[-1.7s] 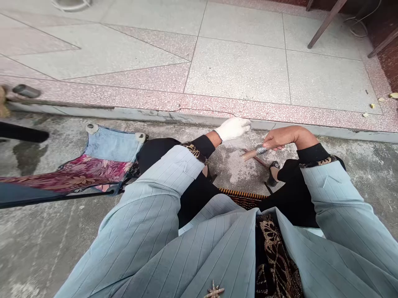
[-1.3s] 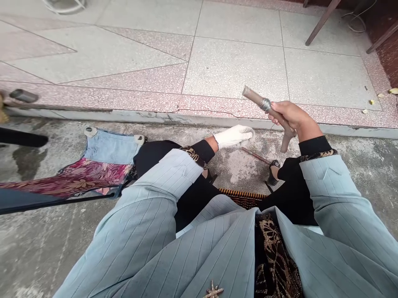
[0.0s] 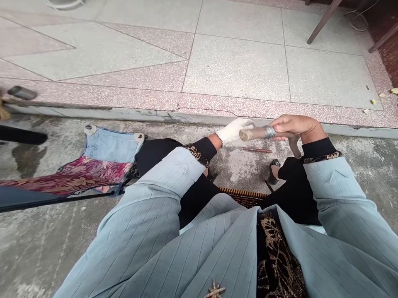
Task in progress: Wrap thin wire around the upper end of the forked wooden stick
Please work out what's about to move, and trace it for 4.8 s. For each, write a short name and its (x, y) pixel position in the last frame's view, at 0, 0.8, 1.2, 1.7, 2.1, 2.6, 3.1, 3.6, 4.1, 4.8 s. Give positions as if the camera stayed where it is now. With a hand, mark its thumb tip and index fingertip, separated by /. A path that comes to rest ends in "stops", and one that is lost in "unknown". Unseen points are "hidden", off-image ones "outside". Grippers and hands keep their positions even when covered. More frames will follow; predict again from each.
forked wooden stick with wire wrapping: (277, 132) (278, 114) (274, 139) (279, 113) (278, 125) (268, 132) (269, 133) (274, 127) (267, 149) (270, 139)
small coil of thin wire: hidden (251, 134) (252, 132) (252, 139) (252, 136) (248, 127) (248, 137) (247, 146) stops
thin reddish-brown rod: hidden (256, 143) (258, 140) (260, 138) (259, 135) (257, 138) (255, 141) (256, 137) (254, 138) (250, 140)
right hand: (274, 130)/(277, 139) (273, 107)/(275, 117) (271, 139)/(277, 145) (269, 111)/(276, 118) (277, 122)/(277, 130) (264, 133)/(273, 137) (261, 129)/(266, 138) (266, 128)/(270, 133) (264, 144)/(267, 152) (266, 138)/(267, 145)

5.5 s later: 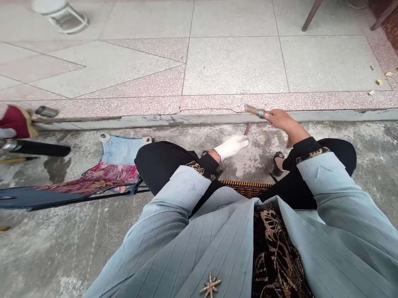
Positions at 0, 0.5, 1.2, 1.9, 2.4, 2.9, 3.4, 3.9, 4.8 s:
forked wooden stick with wire wrapping: (268, 117) (268, 117) (267, 119) (260, 128) (266, 141) (265, 118) (265, 116) (266, 122) (259, 127)
small coil of thin wire: (247, 142) (239, 132) (241, 133) (240, 128) (247, 137) (249, 140) (246, 136) (247, 141) (243, 132)
thin reddish-brown rod: (246, 132) (240, 140) (230, 151) (224, 142) (219, 136) (216, 139) (206, 145) stops
left hand: (252, 143)/(250, 148) (242, 134)/(242, 137) (245, 134)/(244, 139) (241, 130)/(242, 133) (249, 138)/(248, 140) (253, 137)/(252, 144) (251, 136)/(250, 141) (251, 142)/(249, 147) (246, 132)/(245, 136)

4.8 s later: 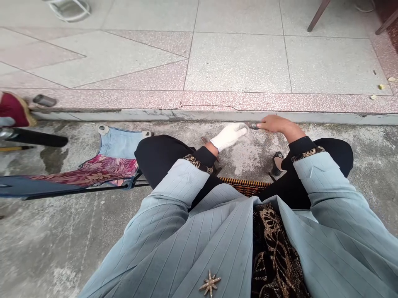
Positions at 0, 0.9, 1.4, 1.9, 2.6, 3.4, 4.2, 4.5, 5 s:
forked wooden stick with wire wrapping: (261, 126) (262, 127) (272, 117) (263, 130) (270, 132) (270, 114) (272, 111) (270, 121) (263, 125)
small coil of thin wire: (244, 130) (244, 129) (245, 130) (246, 128) (246, 131) (247, 133) (250, 140) (246, 133) (247, 133)
right hand: (256, 128)/(263, 131) (257, 128)/(267, 132) (274, 109)/(269, 119) (256, 134)/(270, 134) (267, 131)/(270, 137) (267, 108)/(268, 118) (262, 109)/(268, 117) (268, 118)/(269, 126) (259, 126)/(267, 130)

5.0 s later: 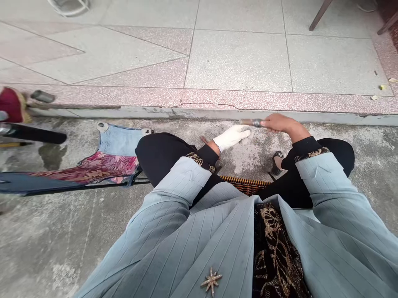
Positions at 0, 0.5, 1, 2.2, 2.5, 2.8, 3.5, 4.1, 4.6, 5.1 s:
forked wooden stick with wire wrapping: (264, 124) (272, 113) (269, 136) (268, 139) (267, 120) (275, 109) (265, 145) (270, 115) (265, 137) (265, 117)
small coil of thin wire: (248, 132) (246, 130) hidden (243, 127) (249, 137) (250, 137) (237, 122) (248, 135) stops
right hand: (260, 126)/(268, 130) (265, 102)/(268, 113) (266, 133)/(272, 138) (264, 138)/(273, 142) (261, 121)/(270, 125) (271, 96)/(271, 108) (259, 147)/(273, 148) (267, 109)/(266, 118) (257, 140)/(270, 141) (258, 112)/(263, 121)

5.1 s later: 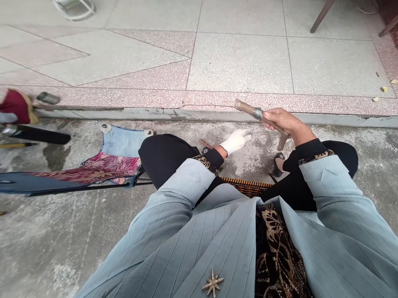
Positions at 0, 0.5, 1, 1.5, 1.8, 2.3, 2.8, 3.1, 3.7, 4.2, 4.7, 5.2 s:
forked wooden stick with wire wrapping: (266, 118) (266, 141) (269, 116) (274, 117) (271, 120) (269, 118) (269, 122) (269, 122) (263, 121) (265, 119) (264, 125) (264, 123)
small coil of thin wire: (249, 137) (248, 135) (253, 132) (261, 133) (261, 133) (259, 130) (258, 137) (262, 137) (255, 130) (252, 127) (252, 136) (252, 128)
left hand: (250, 137)/(252, 141) (249, 137)/(250, 139) (256, 133)/(257, 136) (267, 133)/(267, 136) (266, 133)/(265, 137) (261, 124)/(264, 125) (262, 132)/(266, 135) (265, 133)/(267, 137) (256, 129)/(256, 131) (253, 123)/(254, 125) (255, 131)/(256, 132) (256, 129)/(253, 132)
right hand: (259, 113)/(264, 122) (261, 142)/(272, 144) (266, 115)/(269, 119) (265, 120)/(267, 118) (262, 124)/(266, 123) (261, 120)/(266, 122) (261, 127)/(264, 127) (261, 128)/(263, 127) (256, 123)/(261, 122) (256, 120)/(261, 121) (254, 130)/(257, 129) (254, 126)/(260, 126)

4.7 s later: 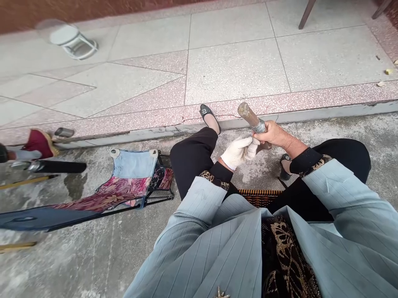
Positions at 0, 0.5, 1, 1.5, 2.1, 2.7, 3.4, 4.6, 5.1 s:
forked wooden stick with wire wrapping: (262, 131) (262, 129) (264, 131) (264, 132) (264, 132) (265, 132) (264, 133) (268, 132) (274, 152)
small coil of thin wire: (252, 143) (251, 135) (253, 142) (253, 140) (253, 142) (251, 138) (253, 142) (245, 137) (251, 141)
left hand: (254, 138)/(255, 139) (254, 136)/(252, 139) (254, 135)/(255, 136) (258, 139)/(254, 138) (256, 137)/(256, 139) (251, 138)/(251, 137) (259, 142)/(255, 144) (246, 137)/(248, 140) (254, 144)/(251, 148)
right hand: (253, 137)/(256, 136) (253, 133)/(258, 133) (255, 134)/(261, 133) (256, 136)/(262, 135) (256, 136)/(260, 134) (257, 135)/(260, 134) (256, 141)/(259, 136) (263, 118)/(261, 132) (269, 159)/(279, 155)

